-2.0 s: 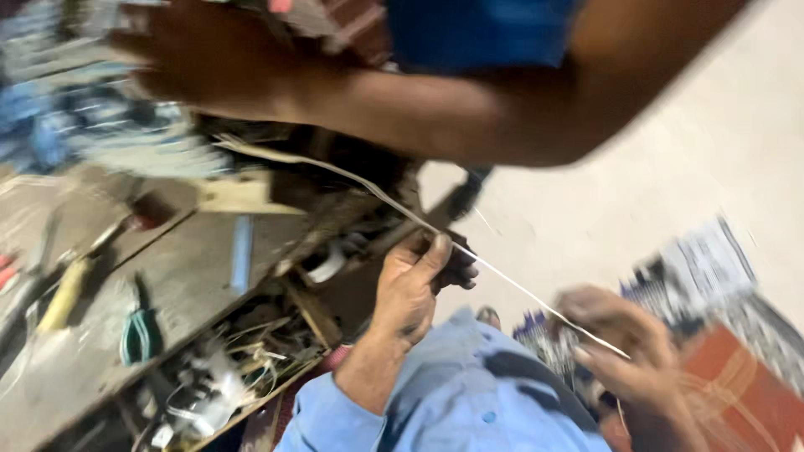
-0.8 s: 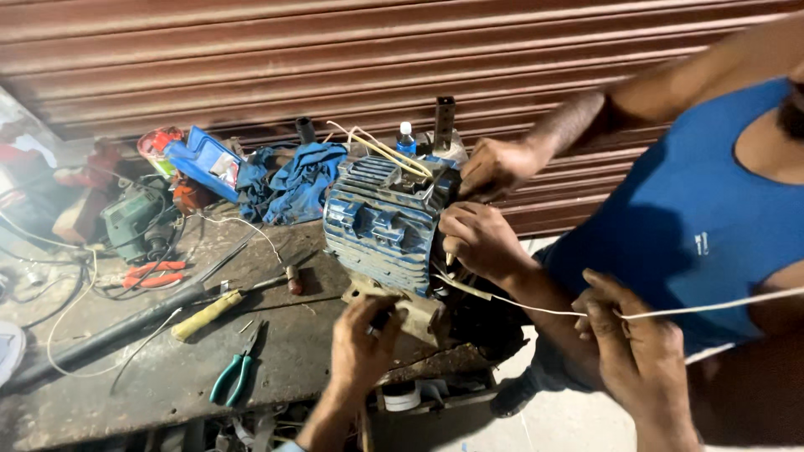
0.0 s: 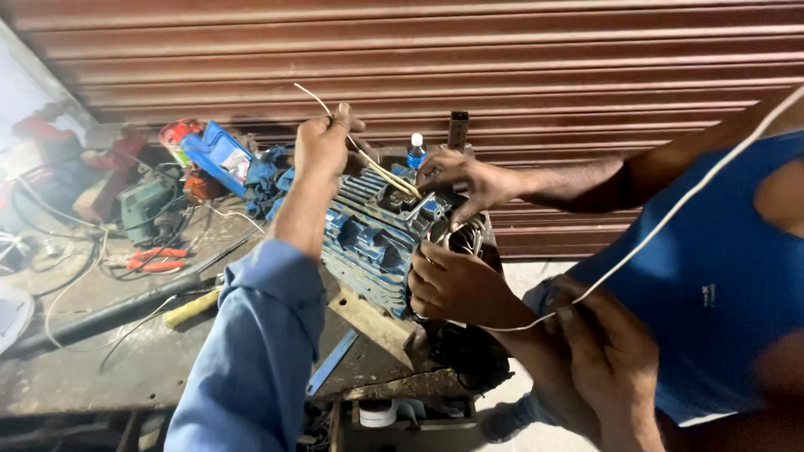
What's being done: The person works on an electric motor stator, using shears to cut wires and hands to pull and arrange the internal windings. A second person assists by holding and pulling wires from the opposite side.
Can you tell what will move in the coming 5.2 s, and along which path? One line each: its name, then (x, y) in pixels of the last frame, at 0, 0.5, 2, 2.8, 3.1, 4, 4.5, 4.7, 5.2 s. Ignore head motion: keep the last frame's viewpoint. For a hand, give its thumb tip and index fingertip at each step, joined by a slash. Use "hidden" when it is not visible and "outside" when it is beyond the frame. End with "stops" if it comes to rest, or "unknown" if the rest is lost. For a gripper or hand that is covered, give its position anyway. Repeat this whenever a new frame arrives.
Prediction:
long thin white wire: (590, 291) (569, 299) (612, 276) (593, 280) (600, 301) (558, 328) (583, 347) (586, 331) (584, 302)
long white lead wire with yellow sleeve: (352, 142) (352, 151) (364, 180) (364, 180) (364, 180) (364, 180) (356, 157) (368, 156) (338, 180)
left hand: (347, 105)/(362, 128) (325, 109)/(335, 118) (455, 282)/(448, 237) (444, 281)/(444, 233) (379, 296)/(356, 266) (315, 248)/(307, 222) (385, 168)/(378, 149) (389, 163)/(384, 146) (382, 174)/(379, 157)
right hand: (564, 311)/(565, 283) (564, 313)/(565, 287) (585, 294)/(588, 266) (595, 283)/(616, 251) (629, 300)/(624, 290) (591, 327)/(593, 315) (586, 350)/(591, 329) (577, 337)/(582, 315) (572, 309)/(574, 287)

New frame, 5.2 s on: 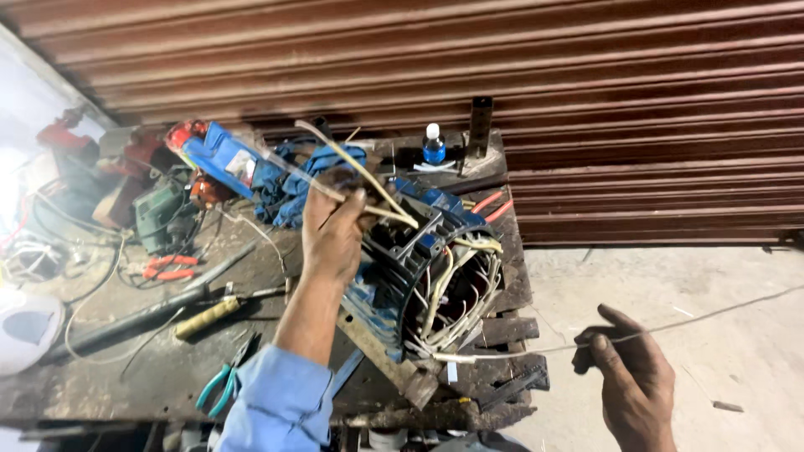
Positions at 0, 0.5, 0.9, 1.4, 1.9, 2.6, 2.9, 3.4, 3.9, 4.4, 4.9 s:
long thin white wire: (616, 340) (632, 337) (618, 356) (586, 405) (607, 377) outside outside outside outside outside outside
pale yellow insulation sleeve: hidden hidden hidden hidden (708, 386) (528, 434) (602, 424) outside outside outside outside
left hand: (362, 193)/(357, 172) (356, 198)/(332, 179) (385, 334)/(385, 329) (429, 430)/(424, 414) (541, 396)/(536, 344) (504, 442)/(514, 429) outside/(605, 432) outside outside outside outside
right hand: (601, 342)/(604, 311) (620, 341)/(641, 299) (624, 358)/(645, 321) (616, 409)/(643, 376) (583, 388)/(605, 353) (622, 412)/(629, 384) (605, 445)/(601, 408) outside outside outside outside

